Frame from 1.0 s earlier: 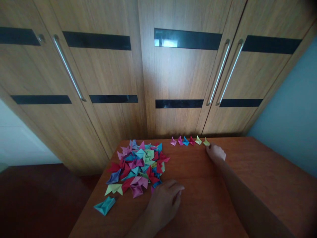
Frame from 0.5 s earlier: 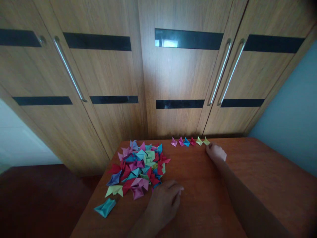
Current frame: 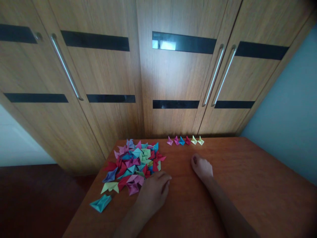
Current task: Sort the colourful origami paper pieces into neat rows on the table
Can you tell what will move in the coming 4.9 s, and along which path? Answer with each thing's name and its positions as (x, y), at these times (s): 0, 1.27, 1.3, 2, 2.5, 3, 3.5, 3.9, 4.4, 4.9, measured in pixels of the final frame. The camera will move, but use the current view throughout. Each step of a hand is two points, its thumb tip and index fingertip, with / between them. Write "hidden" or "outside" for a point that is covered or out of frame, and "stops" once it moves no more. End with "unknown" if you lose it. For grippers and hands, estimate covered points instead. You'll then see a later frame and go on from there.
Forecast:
red origami boat: hidden (151, 179) (151, 178) (168, 176) (209, 136) (207, 141) stops
blue origami boat: (154, 183) (154, 183) (154, 183) (154, 183) (154, 183) (154, 183) (154, 183) (154, 183) (158, 183) (164, 177)
left hand: (167, 182)/(173, 180) (146, 172)/(150, 165) (146, 171)/(150, 166) (163, 175)/(166, 174) (161, 176)/(167, 173) (164, 180)/(170, 178) (163, 180)/(169, 178) (146, 166)/(149, 161) (154, 188)/(155, 186) (155, 178)/(163, 177)
right hand: (193, 159)/(193, 160) (191, 163)/(189, 164) (191, 163)/(190, 164) (170, 177)/(170, 179) (213, 138)/(213, 140) (208, 144)/(211, 145) (209, 145)/(211, 146) (204, 153)/(204, 153) (196, 159)/(195, 160) (179, 171)/(178, 169)

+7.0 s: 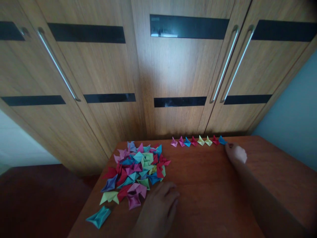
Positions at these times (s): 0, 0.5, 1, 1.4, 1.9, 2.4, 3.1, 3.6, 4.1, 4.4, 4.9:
red origami boat: (159, 171) (159, 171) (159, 171) (159, 171) (161, 169) (162, 168) (172, 178) (176, 182) (211, 148) (228, 145) (222, 145)
left hand: (174, 201)/(182, 198) (171, 196)/(179, 194) (166, 189)/(173, 186) (156, 177)/(158, 171) (162, 176)/(165, 171) (163, 175)/(164, 175) (164, 180)/(169, 177) (167, 183)/(173, 182) (166, 183)/(171, 175) (166, 183)/(172, 177) (166, 184)/(172, 179)
right hand: (227, 145)/(229, 146) (218, 156)/(216, 156) (191, 168)/(190, 170) (191, 171)/(189, 172) (190, 171)/(188, 172) (190, 172)/(189, 173) (182, 179)/(179, 176) (180, 181)/(177, 179) (216, 153)/(215, 153) (231, 150)/(233, 151) (225, 150)/(228, 150)

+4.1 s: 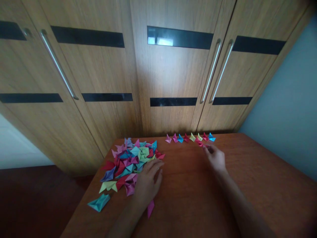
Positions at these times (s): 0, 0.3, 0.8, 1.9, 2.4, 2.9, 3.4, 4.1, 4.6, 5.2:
red origami boat: (200, 143) (216, 141) (210, 141) stops
blue origami boat: (150, 172) (150, 172) (150, 172) (150, 172) (151, 176) (153, 175) (167, 178) (206, 142) stops
left hand: (159, 171)/(164, 165) (160, 172)/(165, 166) (159, 172)/(165, 168) (146, 166)/(149, 163) (149, 177)/(153, 178) (151, 174)/(155, 176) (164, 177)/(168, 177) stops
right hand: (204, 147)/(204, 147) (217, 145)/(220, 146) (213, 145)/(216, 146) (183, 161)/(183, 164) (183, 162)/(183, 164) (184, 162)/(183, 165) (168, 179)/(167, 180) (209, 146)/(210, 147) stops

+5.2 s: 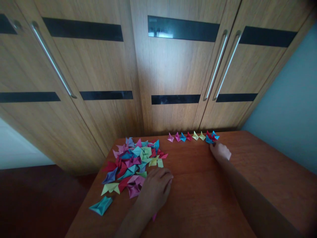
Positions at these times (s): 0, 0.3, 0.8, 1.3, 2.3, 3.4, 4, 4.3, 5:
pink origami boat: (137, 180) (137, 180) (139, 181) (141, 182) (162, 167) (205, 145) (202, 141) stops
left hand: (169, 180)/(174, 180) (169, 181)/(174, 181) (145, 172)/(154, 167) (132, 186)/(141, 179) (153, 167)/(157, 163) (169, 176)/(175, 171) (170, 178)/(176, 173) (169, 178)/(175, 172) (131, 174)/(135, 173)
right hand: (211, 144)/(213, 145) (210, 144)/(213, 144) (197, 155)/(197, 155) (195, 157)/(193, 157) (183, 164)/(180, 159) (208, 149)/(208, 149) (204, 144)/(206, 145) (204, 144)/(206, 145) (197, 155)/(196, 156)

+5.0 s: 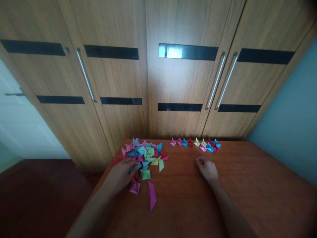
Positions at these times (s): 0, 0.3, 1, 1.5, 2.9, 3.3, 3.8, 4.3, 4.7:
red origami boat: (136, 176) (134, 176) (136, 163) (171, 168) (195, 146) stops
left hand: (136, 167)/(139, 168) (128, 181)/(136, 174) (133, 168)/(133, 163) (170, 168)/(170, 166) (166, 181)/(175, 174) (163, 176)/(171, 170) (135, 176)/(139, 169) (130, 184)/(138, 180) (132, 187)/(137, 187)
right hand: (197, 160)/(196, 161) (197, 160)/(196, 162) (195, 159)/(195, 161) (178, 169)/(174, 160) (197, 149)/(200, 148) (196, 152)/(199, 154) (190, 160)/(192, 163) stops

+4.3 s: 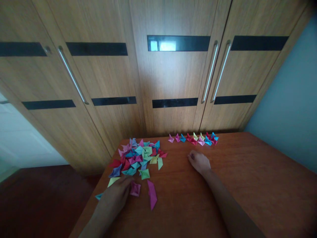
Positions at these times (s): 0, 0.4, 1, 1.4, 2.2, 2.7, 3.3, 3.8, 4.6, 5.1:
pink origami boat: (135, 190) (140, 189) (177, 154) (187, 145) (188, 142) stops
green origami boat: (145, 174) (145, 174) (145, 174) (145, 174) (145, 174) (145, 174) (145, 174) (144, 175) (153, 169) (184, 147)
left hand: (129, 185)/(137, 181) (130, 189)/(136, 188) (172, 158)/(173, 158) (188, 145)/(187, 147) (191, 143)/(191, 145) (186, 151)/(187, 152) (142, 171)/(144, 168) (137, 179)/(141, 176) (149, 174)/(150, 172) (183, 150)/(184, 152)

